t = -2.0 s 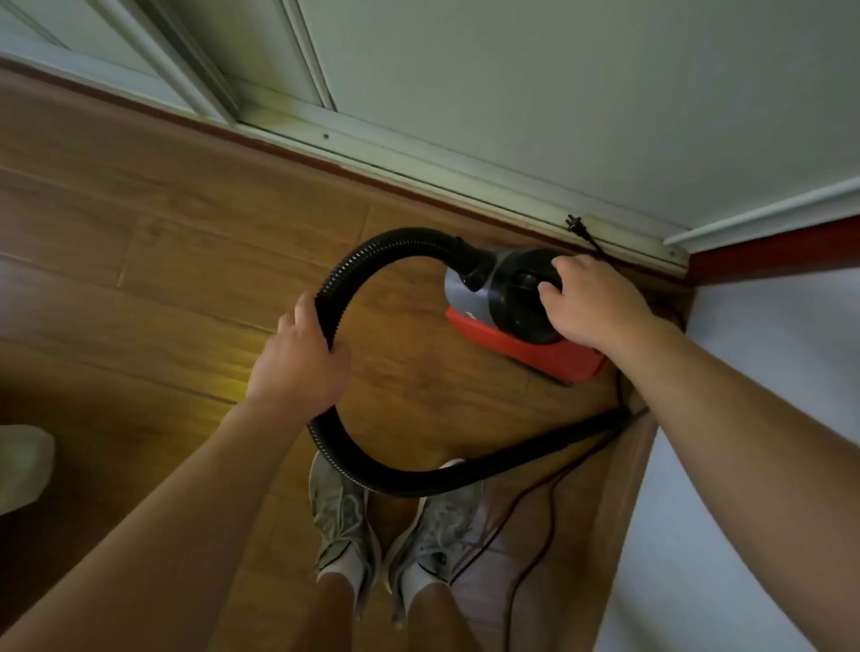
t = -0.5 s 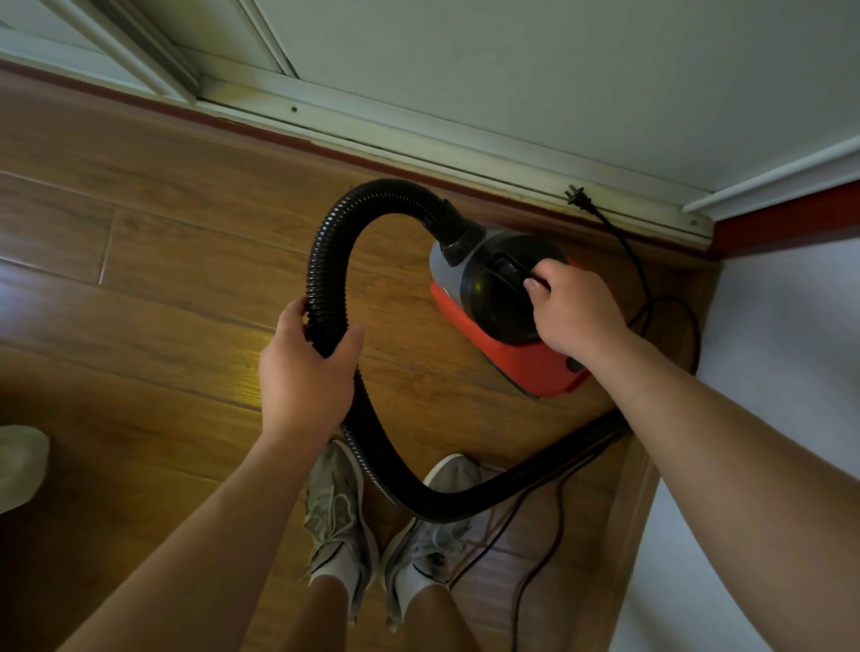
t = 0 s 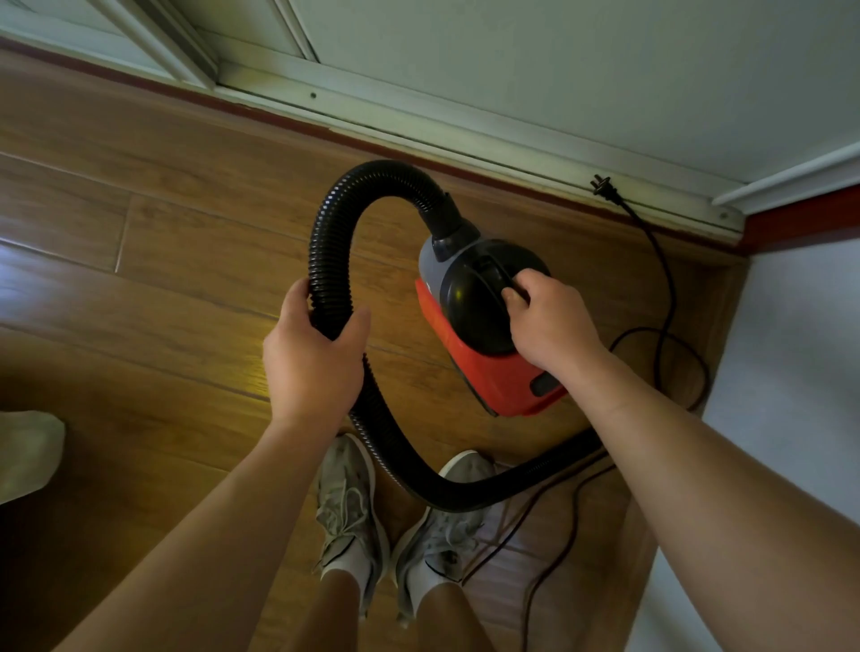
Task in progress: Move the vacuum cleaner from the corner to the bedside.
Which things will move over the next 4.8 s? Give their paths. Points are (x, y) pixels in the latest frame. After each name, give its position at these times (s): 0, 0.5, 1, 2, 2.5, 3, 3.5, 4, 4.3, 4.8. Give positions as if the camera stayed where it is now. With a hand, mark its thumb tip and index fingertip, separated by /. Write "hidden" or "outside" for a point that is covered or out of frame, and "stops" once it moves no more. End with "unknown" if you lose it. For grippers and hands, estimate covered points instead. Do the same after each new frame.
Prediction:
black ribbed vacuum hose: (363, 390) (363, 383) (382, 369) (396, 354) (385, 363) (371, 387) (368, 394) (365, 392) (363, 400) (295, 421)
black power plug with cord: (606, 190) (606, 190) (606, 190) (606, 190) (617, 193) (516, 233) (495, 240) (487, 238) (485, 239) (443, 245)
left hand: (360, 302)/(322, 274) (361, 295)/(335, 273) (388, 275)/(348, 236) (400, 255)/(362, 218) (403, 255)/(359, 218) (389, 274)/(350, 242) (381, 286)/(348, 258) (374, 284)/(349, 251) (369, 294)/(346, 264) (291, 299)/(278, 269)
right hand: (508, 287)/(506, 308) (511, 276)/(516, 268) (593, 244)/(622, 216) (598, 242)/(623, 218) (615, 265)/(627, 230) (542, 297)/(527, 271) (511, 294)/(522, 261) (511, 292)/(511, 275) (516, 294)/(500, 294) (489, 300)/(472, 311)

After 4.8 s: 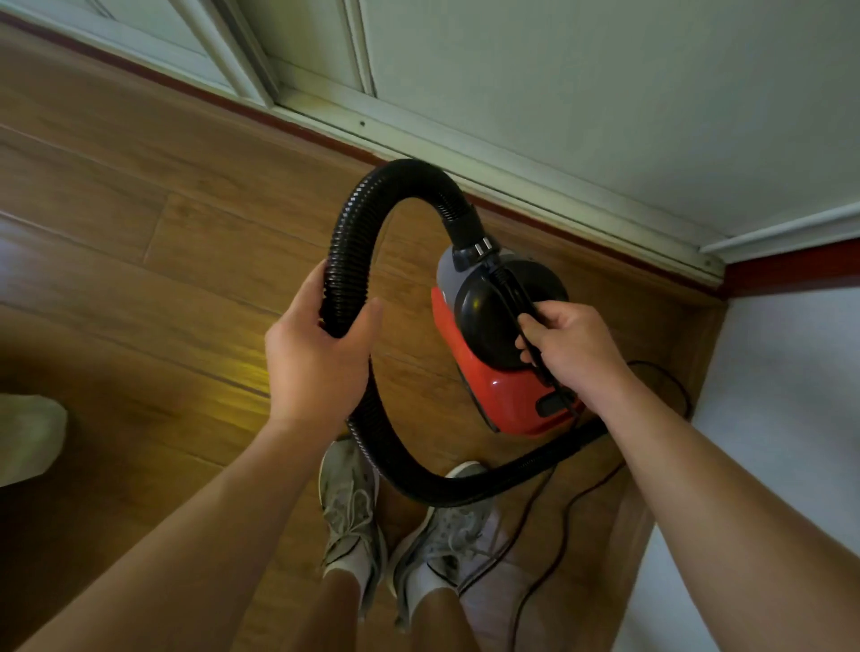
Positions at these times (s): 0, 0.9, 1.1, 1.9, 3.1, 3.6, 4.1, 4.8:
red and black vacuum cleaner: (505, 341) (258, 223) hidden hidden hidden hidden hidden hidden

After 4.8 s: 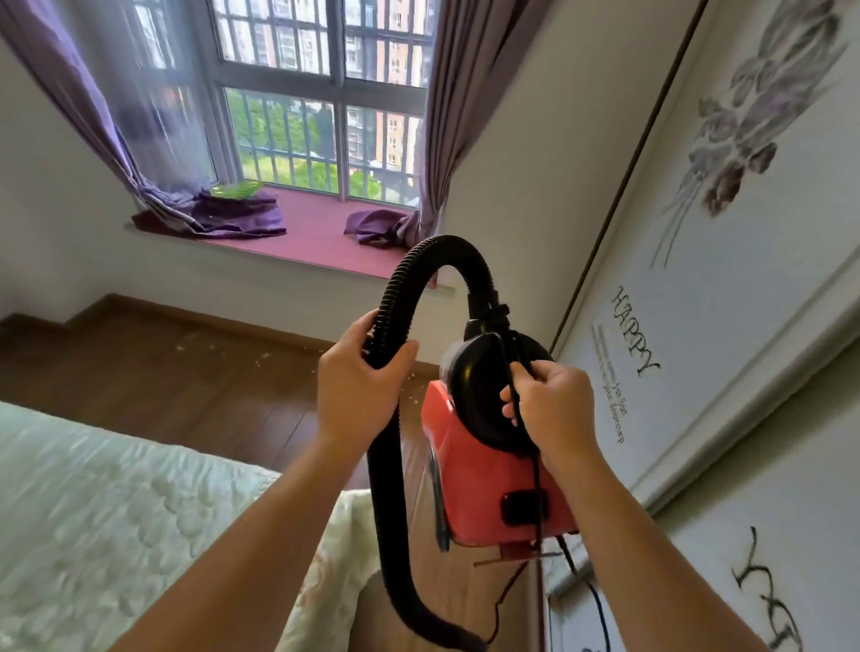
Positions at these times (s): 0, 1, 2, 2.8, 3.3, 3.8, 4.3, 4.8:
red and black vacuum cleaner: (494, 437) (424, 240) (243, 188) (81, 158) outside outside outside outside
black ribbed vacuum hose: (384, 433) (369, 238) (196, 190) (29, 161) outside outside outside outside
black power plug with cord: (499, 319) (404, 184) (205, 146) (24, 119) outside outside outside outside
left hand: (413, 339)/(400, 315) (368, 195)/(358, 192) (176, 152)/(166, 152) outside outside outside outside outside
right hand: (516, 365)/(500, 377) (418, 207)/(417, 214) (227, 163)/(230, 172) (59, 134)/(66, 142) outside outside outside outside

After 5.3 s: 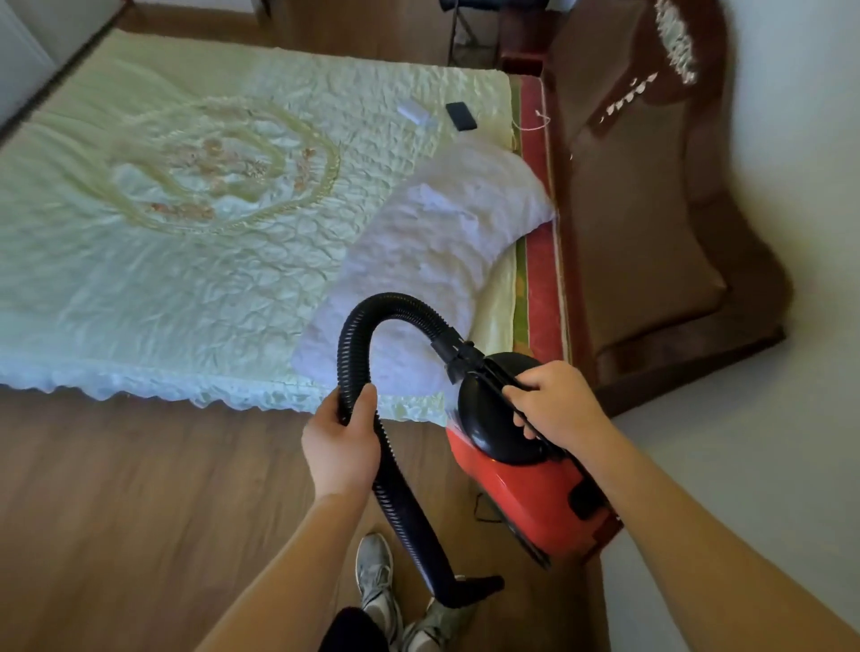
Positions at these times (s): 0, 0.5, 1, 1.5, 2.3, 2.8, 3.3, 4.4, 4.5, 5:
red and black vacuum cleaner: (524, 454) (487, 471) (467, 471) (441, 475) (425, 469) (427, 471) (431, 465) stops
black ribbed vacuum hose: (379, 457) (379, 522) (384, 538) (372, 554) (382, 548) (389, 549) (390, 559) (379, 564) (382, 563) (359, 555)
black power plug with cord: (473, 360) (425, 423) (414, 446) (397, 455) (395, 453) (400, 452) (401, 452) (419, 439) (425, 437) (458, 416)
left hand: (367, 388)/(365, 424) (354, 452)/(361, 477) (357, 467)/(364, 485) (343, 478)/(350, 493) (351, 482)/(356, 492) (367, 488)/(369, 496) (366, 496)/(366, 500) (372, 491)/(345, 484) (374, 489)/(343, 481) (440, 468)/(414, 445)
right hand: (509, 388)/(518, 415) (454, 435)/(466, 450) (439, 454)/(445, 464) (417, 461)/(425, 469) (415, 458)/(420, 464) (421, 461)/(423, 466) (414, 457)/(410, 452) (417, 444)/(418, 445) (423, 443)/(423, 441) (453, 422)/(456, 424)

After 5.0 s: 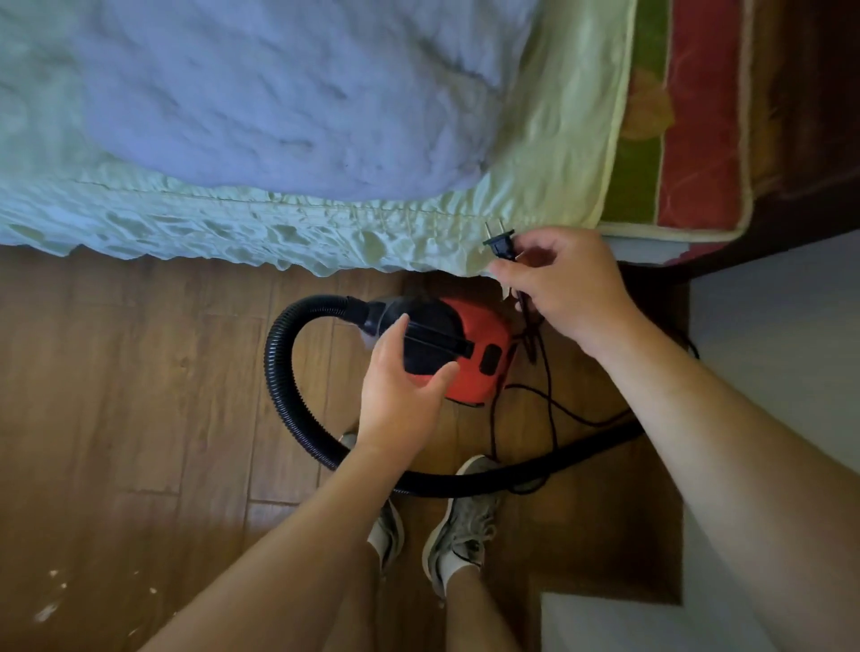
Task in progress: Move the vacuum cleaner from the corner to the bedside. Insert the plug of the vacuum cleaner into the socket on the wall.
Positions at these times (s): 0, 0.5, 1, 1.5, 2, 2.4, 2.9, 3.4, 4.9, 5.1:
black power plug with cord: (501, 245) (646, 181) outside outside outside outside outside outside outside outside
left hand: (456, 357)/(401, 310) (582, 338)/(600, 332) (660, 365)/(693, 372) outside outside outside outside outside outside outside
right hand: (487, 260)/(494, 264) (620, 195)/(627, 200) outside outside outside outside outside outside outside outside

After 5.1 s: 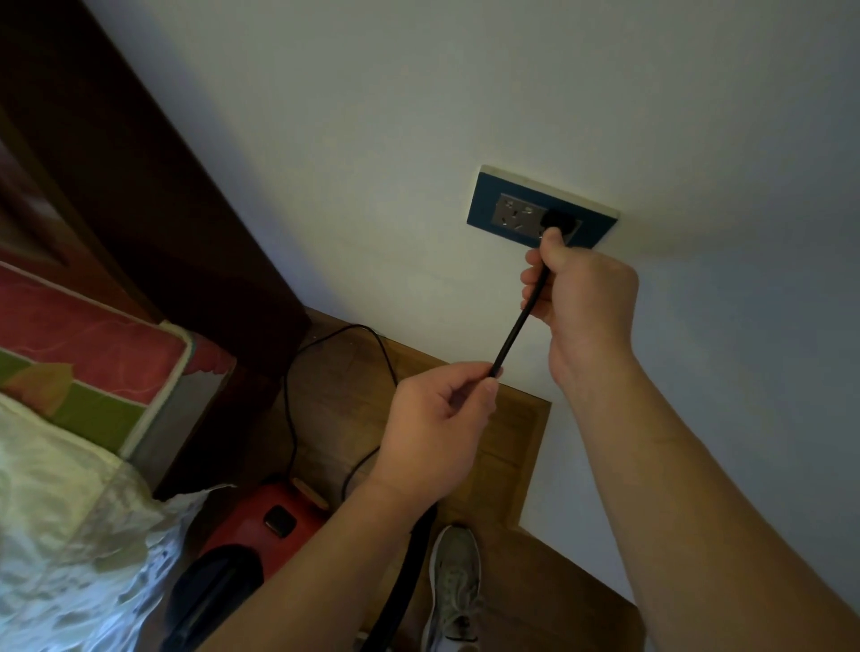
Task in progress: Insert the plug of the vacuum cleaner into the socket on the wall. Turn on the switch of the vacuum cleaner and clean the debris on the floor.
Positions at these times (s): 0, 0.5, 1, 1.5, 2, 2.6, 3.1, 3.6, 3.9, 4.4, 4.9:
black ribbed vacuum hose: (391, 616) (391, 616) (391, 616) (391, 616) (391, 616) (391, 616) (391, 616) (391, 616) (391, 616) (391, 616) outside
left hand: (485, 382)/(501, 367) (480, 393)/(490, 352) (460, 440)/(448, 356) (296, 450)/(271, 357) (63, 512)/(59, 423) outside outside outside outside outside outside
right hand: (546, 233)/(526, 254) (547, 232)/(525, 274) (538, 277)/(547, 235) (371, 291)/(385, 227) (114, 329)/(167, 241) outside outside outside outside outside outside

